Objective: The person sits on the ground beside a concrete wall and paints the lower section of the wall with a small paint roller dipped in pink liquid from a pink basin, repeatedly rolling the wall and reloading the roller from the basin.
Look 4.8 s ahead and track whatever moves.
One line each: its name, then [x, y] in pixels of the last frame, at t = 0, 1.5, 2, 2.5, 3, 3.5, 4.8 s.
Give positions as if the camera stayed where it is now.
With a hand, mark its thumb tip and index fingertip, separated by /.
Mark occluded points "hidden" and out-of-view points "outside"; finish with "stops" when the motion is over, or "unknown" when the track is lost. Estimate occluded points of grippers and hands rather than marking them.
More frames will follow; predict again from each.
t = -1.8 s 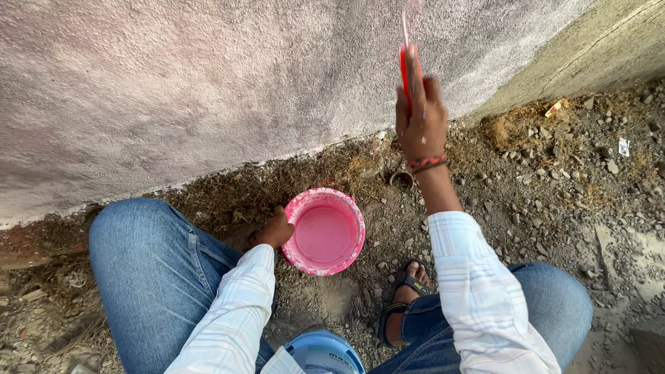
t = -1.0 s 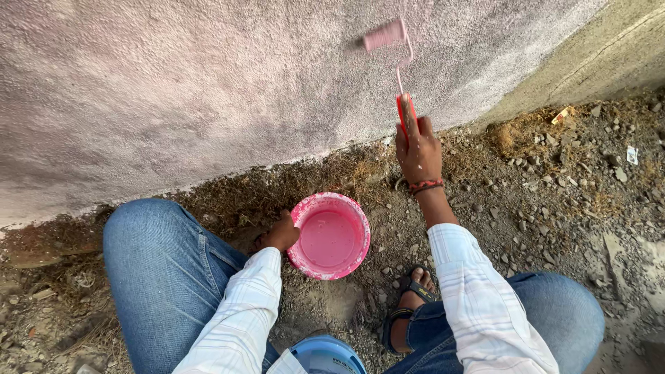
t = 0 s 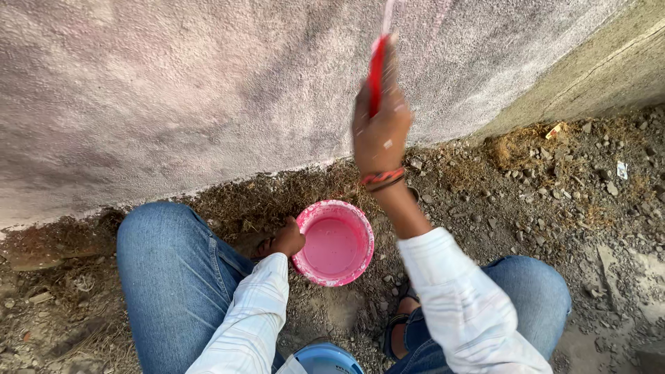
small paint roller with red handle: [383, 37] outside [327, 5] [374, 32] [193, 48] [301, 67] [352, 58]
right hand: [368, 82]/[396, 49] outside [354, 24]/[326, 14] [398, 61]/[370, 43] [237, 74]/[192, 59] [331, 96]/[301, 78] [342, 104]/[357, 81]

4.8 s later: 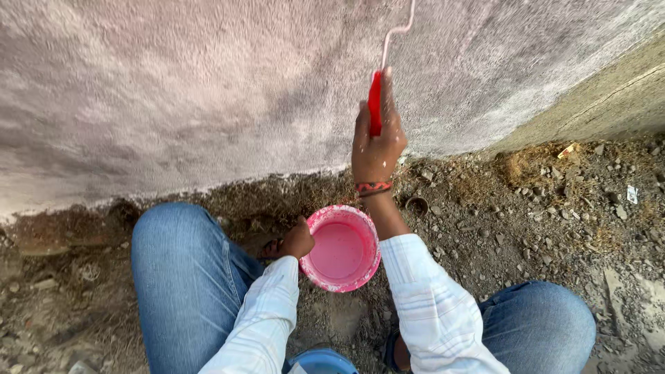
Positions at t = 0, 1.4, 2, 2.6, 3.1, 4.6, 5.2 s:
small paint roller with red handle: [380, 70] [475, 28] [442, 53] [445, 55] [432, 52] [414, 56] [425, 96]
right hand: [365, 115]/[382, 93] [443, 58]/[480, 33] [432, 88]/[449, 60] [444, 94]/[453, 61] [439, 91]/[435, 58] [417, 93]/[418, 58] [423, 126]/[428, 103]

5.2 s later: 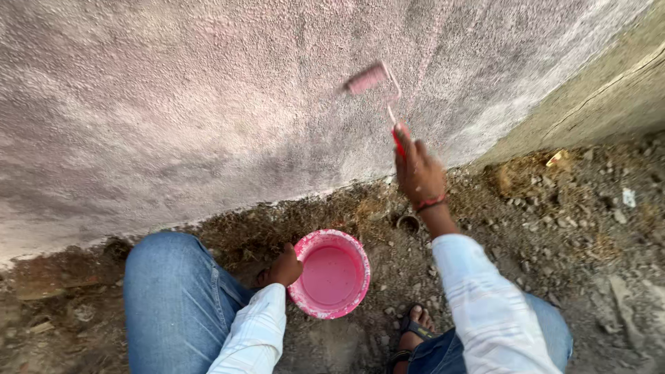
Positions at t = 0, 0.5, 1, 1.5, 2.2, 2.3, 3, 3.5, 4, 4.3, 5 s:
small paint roller with red handle: [395, 121] [405, 114] [428, 125] [390, 144] [424, 146] [459, 140] [451, 155] [432, 169] [436, 174] [397, 214] [340, 287]
pink plastic basin: [327, 273] [328, 275] [328, 276] [325, 276] [323, 278] [322, 279] [321, 281] [319, 281] [324, 277] [332, 273] [358, 280]
left hand: [300, 260]/[288, 243] [300, 260]/[290, 247] [300, 261]/[289, 246] [300, 260]/[288, 245] [298, 262]/[286, 246] [297, 262]/[284, 245] [294, 266]/[281, 248] [294, 263]/[281, 244] [302, 263]/[288, 234] [305, 259]/[294, 245] [331, 259]/[326, 240]
right hand: [396, 148]/[398, 126] [390, 143]/[411, 127] [414, 135]/[433, 124] [379, 158]/[387, 153] [412, 157]/[419, 154] [456, 140]/[459, 142] [445, 157]/[447, 158] [425, 173]/[430, 172] [432, 175]/[436, 172] [412, 224]/[400, 211] [343, 292]/[340, 285]

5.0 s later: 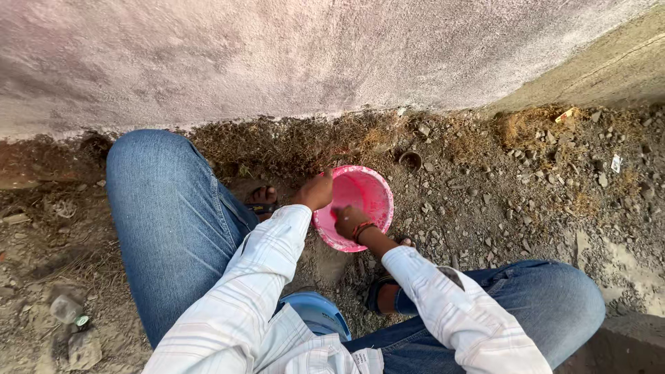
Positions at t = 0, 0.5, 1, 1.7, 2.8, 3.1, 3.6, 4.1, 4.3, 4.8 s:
small paint roller with red handle: [335, 212] [348, 198] [337, 211] [349, 215] [404, 180] [506, 120] [523, 98] [545, 85] [591, 51] [485, 115]
pink plastic basin: [353, 208] [356, 212] [356, 209] [352, 205] [342, 204] [340, 206] [322, 207] [317, 206] stops
left hand: [329, 184]/[326, 165] [332, 190]/[334, 169] [335, 186]/[333, 169] [325, 181]/[325, 165] [319, 181]/[317, 162] [317, 182]/[313, 163] [301, 184]/[294, 162] [296, 184]/[290, 162] [294, 185]/[286, 164] [292, 187]/[284, 165]
right hand: [337, 217]/[334, 210] [350, 201]/[349, 198] [336, 214]/[337, 211] [349, 218]/[349, 213] [416, 187]/[415, 184] [517, 145]/[514, 133] [518, 125]/[528, 113] [535, 112]/[545, 98] [574, 82]/[586, 67] [483, 131]/[485, 123]

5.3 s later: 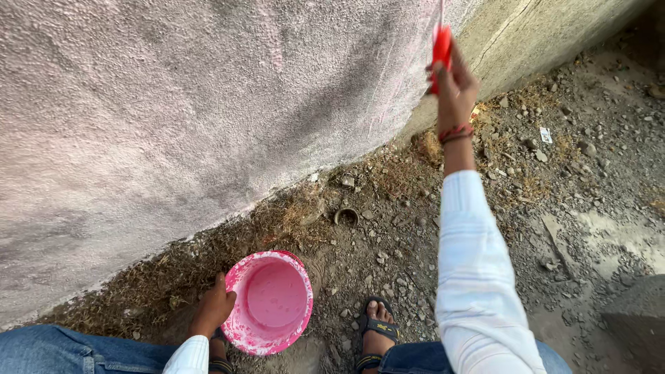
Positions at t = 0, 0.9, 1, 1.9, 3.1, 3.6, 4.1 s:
small paint roller with red handle: [442, 29] [405, 27] [409, 59] [361, 162] [357, 135] [385, 131] [406, 126]
right hand: [438, 63]/[448, 42] [410, 64]/[418, 41] [414, 87]/[419, 66] [361, 183]/[365, 170] [351, 146]/[347, 142] [384, 136]/[375, 146] [406, 131]/[398, 137]

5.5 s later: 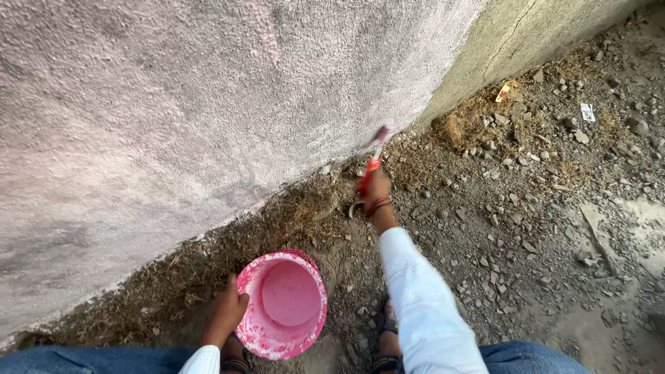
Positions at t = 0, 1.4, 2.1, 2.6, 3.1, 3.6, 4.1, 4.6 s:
small paint roller with red handle: [375, 158] [304, 179] [335, 158] [339, 153] [329, 161] [258, 191] [273, 190] [309, 235]
pink plastic basin: [279, 304] [289, 298] [291, 297] [291, 297] [290, 297] [290, 298] [291, 297] [295, 291]
left hand: [248, 292]/[233, 270] [254, 288]/[239, 268] [256, 292]/[242, 270] [256, 291]/[244, 274] [257, 292]/[242, 271] [257, 289]/[244, 271] [258, 292]/[240, 272] [261, 286]/[243, 265]
right hand: [374, 161]/[366, 168] [305, 187]/[299, 197] [334, 160]/[325, 168] [335, 159]/[329, 167] [327, 166]/[319, 177] [265, 201]/[260, 212] [282, 192]/[273, 202] [313, 233]/[342, 241]

